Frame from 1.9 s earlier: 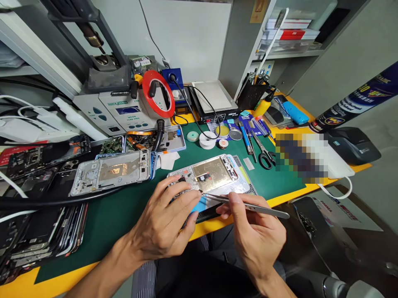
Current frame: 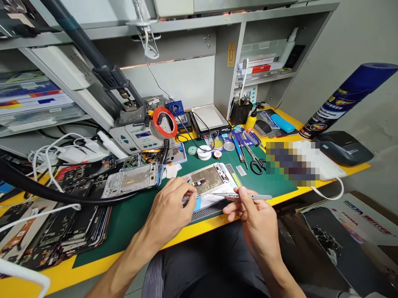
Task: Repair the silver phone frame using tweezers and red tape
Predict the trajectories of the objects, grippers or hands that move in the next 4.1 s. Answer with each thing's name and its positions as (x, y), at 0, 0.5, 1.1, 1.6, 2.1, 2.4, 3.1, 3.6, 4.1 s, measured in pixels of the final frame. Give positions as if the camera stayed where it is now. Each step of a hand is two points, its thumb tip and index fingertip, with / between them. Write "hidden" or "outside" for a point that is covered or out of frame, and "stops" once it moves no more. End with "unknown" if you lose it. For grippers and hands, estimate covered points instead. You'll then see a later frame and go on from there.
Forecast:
metal tweezers: (241, 195) (234, 194) (227, 193) stops
left hand: (192, 193)/(195, 196) (194, 199)/(194, 189) stops
right hand: (240, 188)/(232, 191) (235, 186)/(227, 191) (225, 185)/(220, 190) (220, 188)/(218, 192) stops

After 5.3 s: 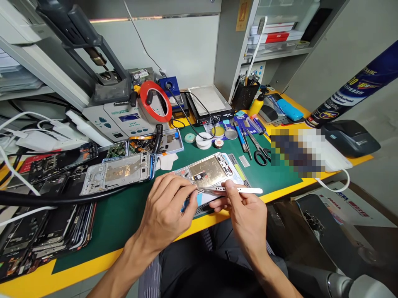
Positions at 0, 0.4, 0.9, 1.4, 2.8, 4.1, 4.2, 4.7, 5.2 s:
metal tweezers: (229, 190) (229, 189) (229, 189) (227, 190) (227, 189) (230, 191) (230, 190) (249, 183) (251, 186)
left hand: (191, 196)/(200, 191) (192, 197)/(199, 191) (193, 195)/(198, 191) (188, 195)/(197, 195) (188, 195)/(199, 195) (189, 196)/(198, 198) (189, 197)/(198, 199) (189, 196)/(198, 197) (184, 188)/(194, 184)
right hand: (227, 181)/(219, 185) (227, 181)/(219, 186) (226, 181)/(218, 187) (226, 179)/(215, 189) (225, 178)/(214, 189) (227, 180)/(217, 190) (227, 181)/(218, 190) (243, 173)/(236, 183) (252, 163)/(245, 180)

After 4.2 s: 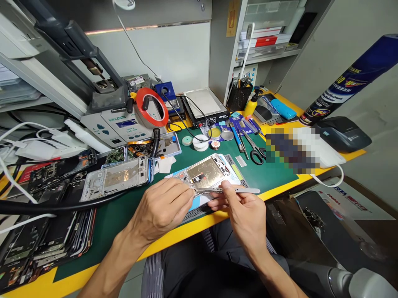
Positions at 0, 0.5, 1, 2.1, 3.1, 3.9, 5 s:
metal tweezers: (227, 190) (244, 182) (246, 185) (248, 186) (256, 187) (255, 192) (256, 186)
left hand: (188, 199)/(196, 200) (187, 198)/(195, 198) (182, 190)/(191, 186) (190, 190)/(194, 188) (193, 187)/(197, 195) (190, 197)/(199, 195) (191, 203)/(198, 196)
right hand: (223, 181)/(215, 191) (238, 173)/(233, 183) (246, 163)/(241, 179) (248, 166)/(244, 179) (260, 167)/(249, 179) (258, 172)/(250, 181) (258, 182)/(236, 184)

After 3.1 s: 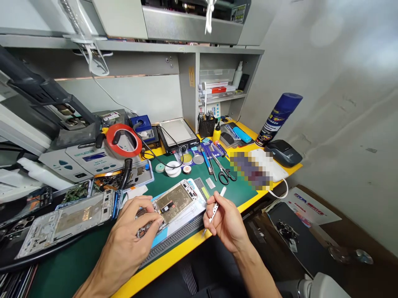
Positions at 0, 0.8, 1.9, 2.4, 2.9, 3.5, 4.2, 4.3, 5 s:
metal tweezers: (215, 209) (214, 214) (209, 210) (204, 215) (199, 230) (196, 233) stops
left hand: (157, 218)/(162, 226) (155, 230)/(164, 226) (158, 236)/(164, 227) stops
right hand: (216, 191)/(210, 202) (214, 195)/(210, 205) (211, 205)/(194, 209) (195, 217)/(186, 215) (182, 232)/(176, 223) (181, 234)/(175, 228) stops

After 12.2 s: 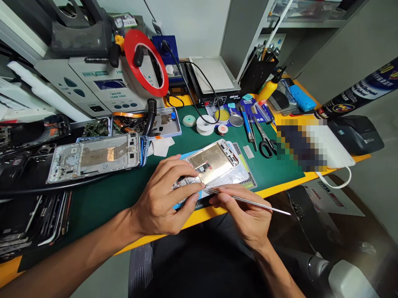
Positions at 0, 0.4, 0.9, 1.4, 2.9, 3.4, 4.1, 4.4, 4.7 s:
metal tweezers: (246, 201) (246, 203) (245, 204) (245, 204) (247, 197) (247, 196) (263, 192) (279, 206) (297, 224)
silver phone frame with gold plate: (204, 167) (204, 167) (204, 167) (204, 167) (204, 167) (204, 168) (205, 170) (205, 174) (208, 176)
right hand: (221, 196)/(219, 191) (220, 198)/(218, 193) (220, 199)/(217, 192) (219, 197)/(218, 191) (224, 191)/(220, 187) (224, 189)/(221, 187) (243, 185)/(236, 183) (256, 196)/(246, 195) (275, 213)/(259, 209)

